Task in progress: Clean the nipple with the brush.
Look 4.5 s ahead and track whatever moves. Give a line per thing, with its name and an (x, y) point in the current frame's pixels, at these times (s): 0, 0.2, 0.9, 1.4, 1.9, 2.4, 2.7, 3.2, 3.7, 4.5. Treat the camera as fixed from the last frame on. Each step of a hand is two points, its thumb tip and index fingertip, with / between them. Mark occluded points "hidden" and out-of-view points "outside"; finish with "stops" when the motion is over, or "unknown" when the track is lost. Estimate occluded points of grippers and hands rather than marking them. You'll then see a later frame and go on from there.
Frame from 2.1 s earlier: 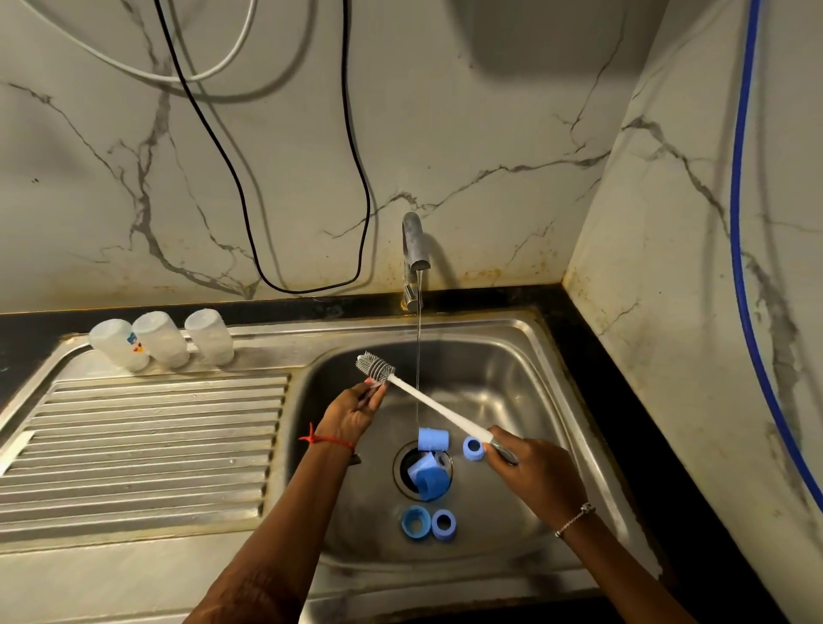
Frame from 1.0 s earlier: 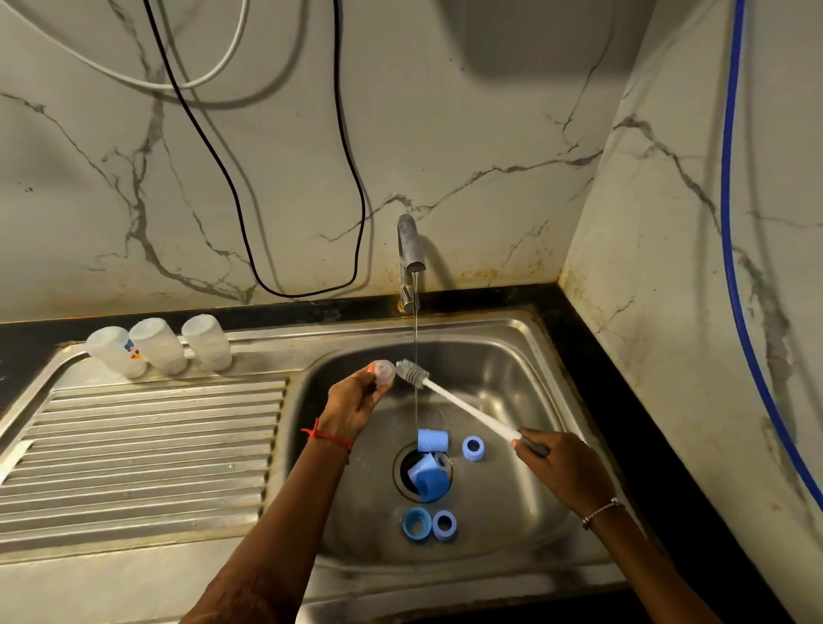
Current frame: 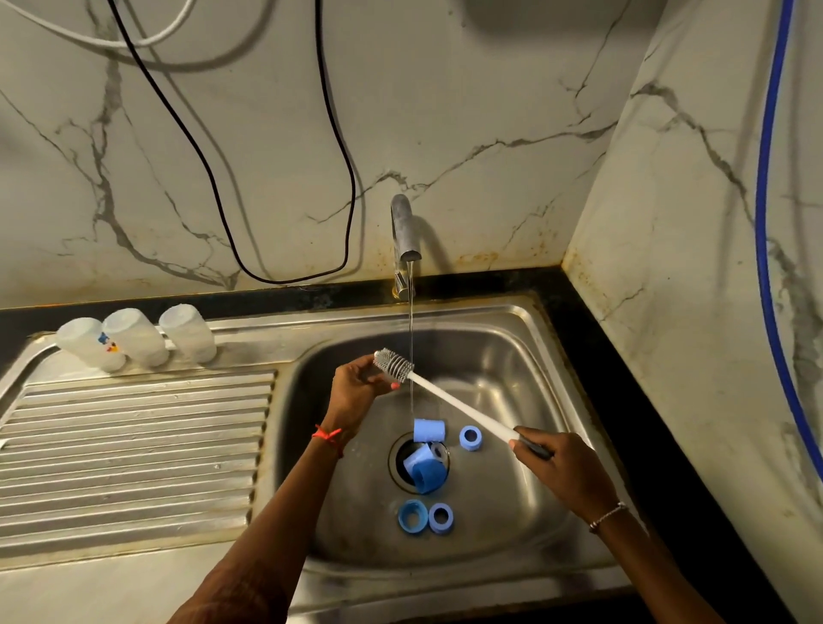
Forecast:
white bottle brush with grey grip: (460, 405) (482, 394) (433, 443) (434, 445) (435, 445) (440, 449) (445, 448) (451, 444) (452, 432) (460, 431)
clear silicone bottle nipple: (383, 376) (402, 360) (408, 345) (417, 332) (416, 326) (262, 414) (181, 394) (191, 382) stops
left hand: (393, 383)/(393, 357) (404, 372)/(404, 350) (408, 359)/(405, 340) (413, 334)/(414, 333) (409, 331)/(417, 333) (244, 410)/(234, 402) (185, 398)/(157, 378) (201, 390)/(169, 367) (327, 417)/(334, 392) (402, 397)/(399, 385)
right hand: (513, 441)/(516, 435) (520, 434)/(528, 437) (475, 490)/(485, 481) (471, 479)/(485, 481) (475, 485)/(491, 488) (488, 496)/(499, 494) (487, 486)/(500, 486) (496, 484)/(506, 484) (495, 478)/(505, 477) (492, 463)/(508, 474)

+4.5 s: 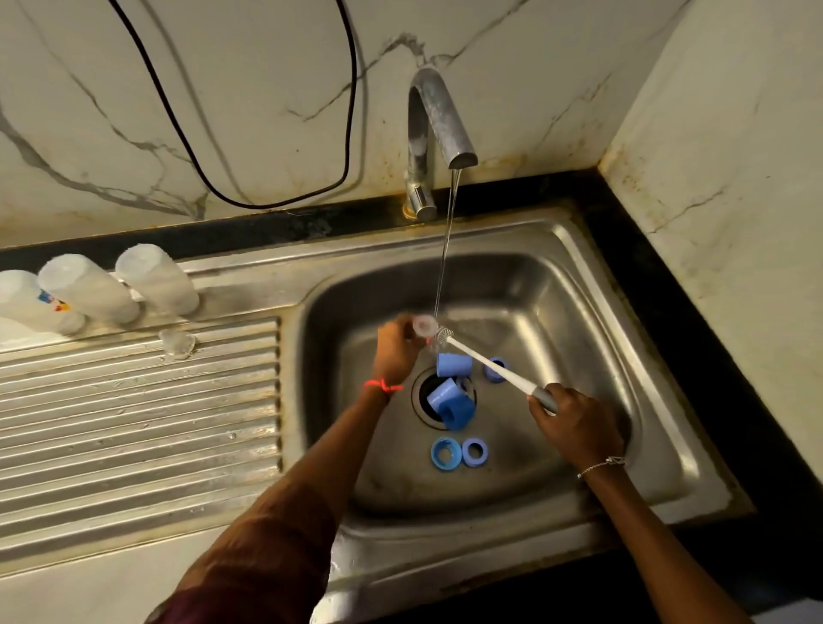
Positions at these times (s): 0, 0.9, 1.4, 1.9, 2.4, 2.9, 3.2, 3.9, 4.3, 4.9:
white bottle brush with grey grip: (495, 368) (485, 368) (488, 389) (517, 376) (504, 374) (475, 356) (476, 373) (442, 356) (444, 355) (460, 369)
clear silicone bottle nipple: (424, 327) (431, 297) (377, 355) (384, 334) (375, 324) (348, 313) (341, 304) (322, 312) (319, 309) (330, 309)
left hand: (428, 336)/(423, 322) (426, 310)/(424, 304) (373, 360)/(364, 364) (378, 328)/(392, 330) (383, 319)/(394, 302) (343, 301)/(362, 304) (336, 286)/(354, 289) (313, 301)/(336, 306) (308, 299)/(326, 308) (317, 300)/(345, 307)
right hand: (534, 399)/(552, 409) (534, 419)/(550, 419) (545, 412)/(549, 405) (582, 412)/(583, 381) (566, 391)/(579, 422) (545, 383)/(541, 380) (532, 384)/(523, 410) (511, 378)/(503, 377) (519, 375)/(509, 365) (522, 393)/(516, 400)

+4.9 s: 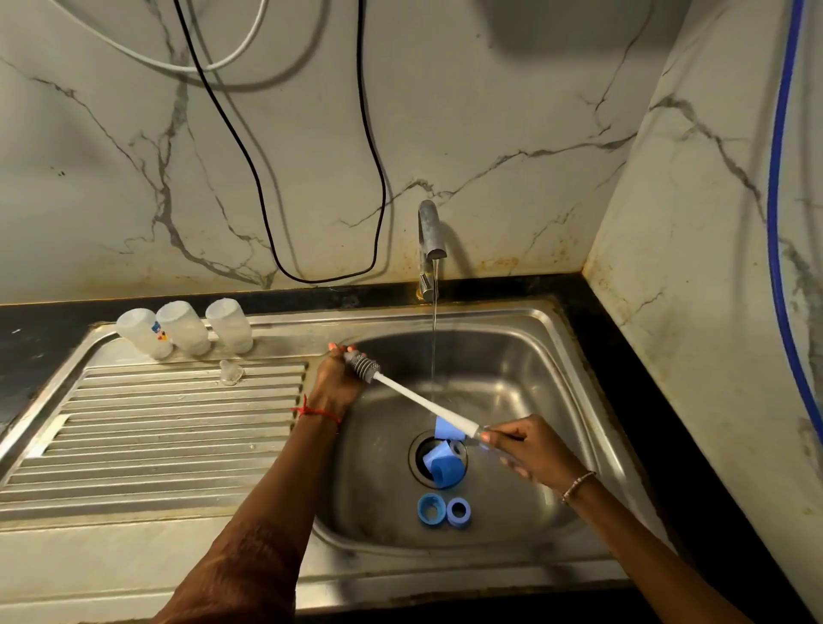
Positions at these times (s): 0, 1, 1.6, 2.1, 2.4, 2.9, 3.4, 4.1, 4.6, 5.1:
white bottle brush with grey grip: (432, 407) (441, 403) (447, 401) (452, 401) (447, 402) (445, 405) (449, 401) (449, 404) (463, 407) (471, 398)
clear silicone bottle nipple: (343, 354) (364, 352) (383, 352) (381, 347) (375, 346) (369, 344) (378, 345) (376, 352) (386, 363) (380, 367)
left hand: (335, 347)/(354, 352) (371, 353)/(370, 345) (390, 358)/(389, 346) (384, 350)/(383, 342) (380, 353)/(379, 348) (365, 346)/(373, 340) (372, 351)/(379, 341) (367, 349)/(378, 348) (377, 359)/(387, 362) (375, 362)/(384, 362)
right hand: (481, 432)/(476, 438) (483, 457)/(478, 444) (482, 446)/(473, 447) (490, 451)/(483, 451) (491, 451)/(487, 456) (490, 451)/(487, 457) (495, 447)/(488, 453) (499, 448)/(489, 449) (512, 439)/(518, 461) (523, 425)/(536, 433)

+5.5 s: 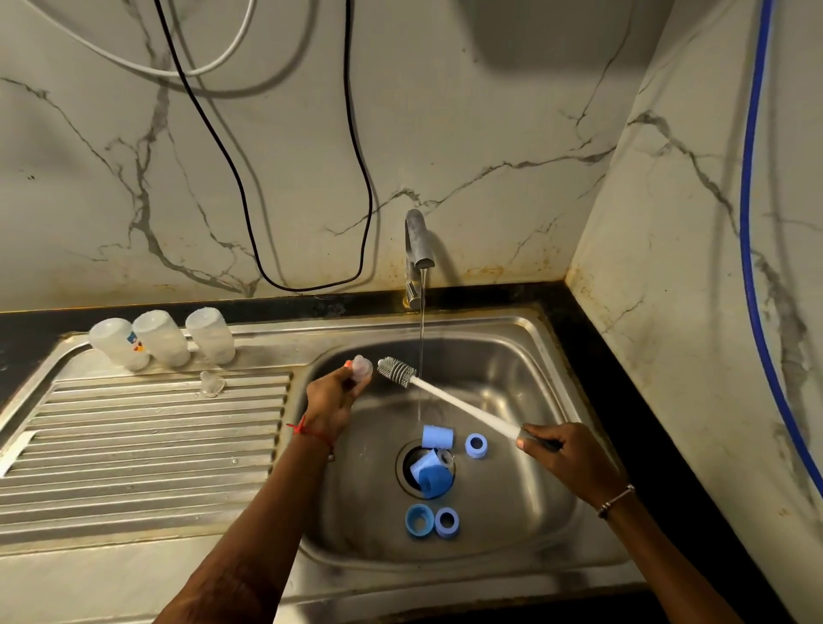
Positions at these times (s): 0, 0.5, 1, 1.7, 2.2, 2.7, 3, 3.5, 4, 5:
white bottle brush with grey grip: (467, 407) (460, 404) (461, 406) (453, 409) (447, 409) (472, 420) (441, 462) stops
clear silicone bottle nipple: (361, 368) (366, 369) (374, 376) (373, 373) (370, 369) (390, 353) (416, 344) (421, 338) (428, 322) (317, 382)
left hand: (357, 369)/(364, 364) (359, 374)/(371, 364) (365, 379)/(372, 373) (366, 382)/(374, 375) (365, 376)/(375, 366) (390, 356)/(393, 349) (420, 346)/(420, 340) (423, 345)/(422, 333) (423, 320)/(431, 328) (319, 379)/(316, 380)
right hand: (508, 435)/(524, 425) (509, 434)/(520, 435) (513, 445)/(515, 433) (511, 442)/(514, 428) (504, 452)/(502, 437) (511, 468)/(513, 461) (489, 495)/(492, 491) (488, 496)/(493, 489) (486, 503)/(492, 490) (491, 510)/(493, 497)

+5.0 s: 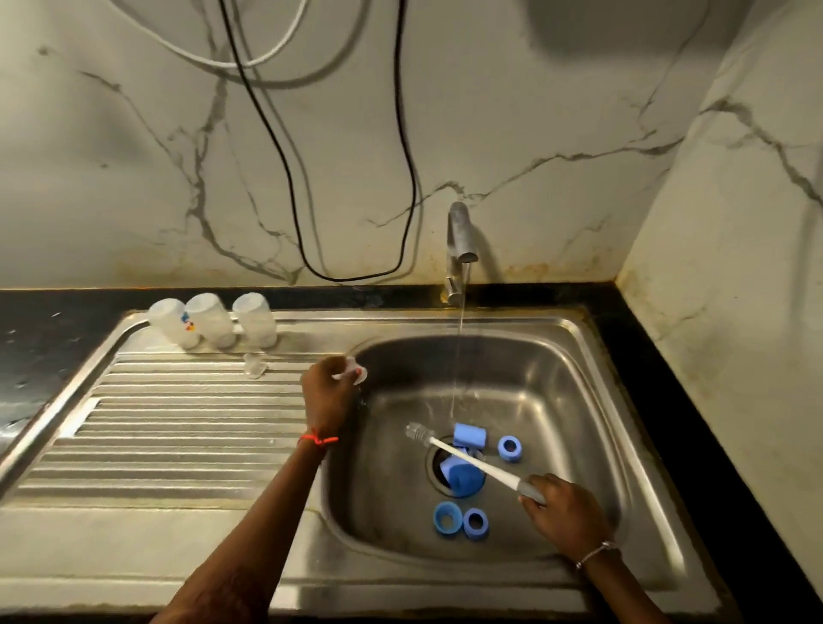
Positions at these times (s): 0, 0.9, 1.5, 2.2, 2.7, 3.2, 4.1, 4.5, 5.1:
white bottle brush with grey grip: (473, 461) (490, 460) (503, 447) (508, 429) (507, 429) (508, 433) (510, 439) (502, 436) (498, 446)
clear silicone bottle nipple: (352, 372) (218, 369) stops
clear silicone bottle nipple: hidden hidden hidden hidden hidden hidden (458, 367) (454, 356) (443, 384)
left hand: (354, 369)/(352, 369) (218, 371)/(214, 359) (272, 364)/(251, 334) (467, 454)/(480, 451) (453, 451)/(461, 448) (438, 457)/(431, 455) (468, 388)/(465, 373) (459, 381)/(459, 359) (440, 391)/(440, 392)
right hand: (522, 516)/(525, 503) (540, 517)/(537, 501) (546, 499)/(549, 493) (547, 471)/(557, 473) (547, 474)/(558, 476) (548, 482)/(557, 477) (548, 484)/(557, 481) (544, 484)/(553, 482) (537, 495)/(545, 489)

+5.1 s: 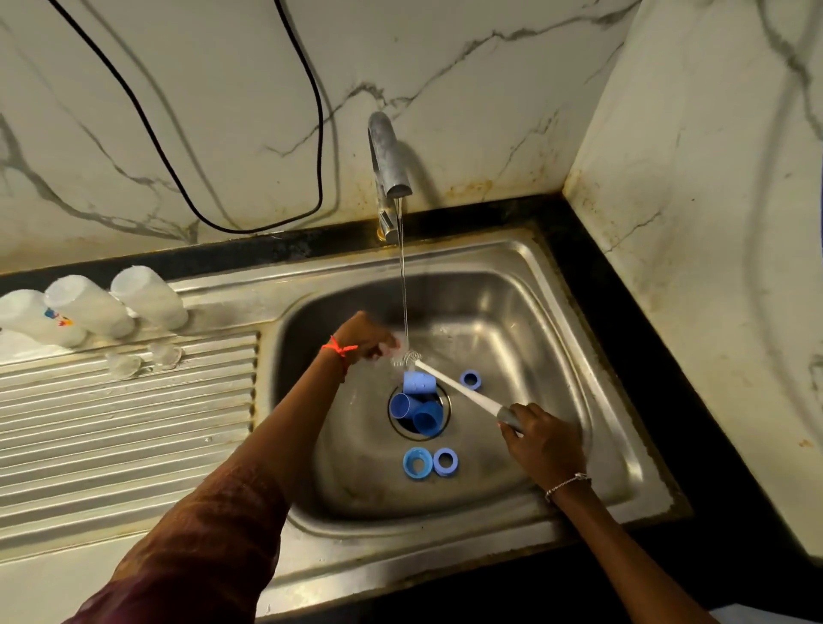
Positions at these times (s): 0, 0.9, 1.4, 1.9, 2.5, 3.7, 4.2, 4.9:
white bottle brush with grey grip: (460, 389) (449, 376) (466, 364) (454, 353) (432, 350) (450, 363) (442, 365) (446, 357)
clear silicone bottle nipple: (393, 345) (332, 337) (350, 310) (355, 306) (327, 299) (338, 328) (355, 323) (372, 320)
left hand: (392, 344)/(393, 345) (329, 333)/(333, 331) (356, 306)/(370, 303) (348, 285)/(368, 286) (330, 283)/(340, 295) (339, 318)/(335, 317) (371, 330)/(361, 314) (381, 325)/(367, 311)
right hand: (504, 430)/(511, 423) (503, 416)/(505, 405) (531, 399)/(534, 384) (502, 382)/(508, 392) (481, 374)/(488, 390) (500, 391)/(502, 415) (485, 396)/(493, 424) (489, 388)/(484, 405)

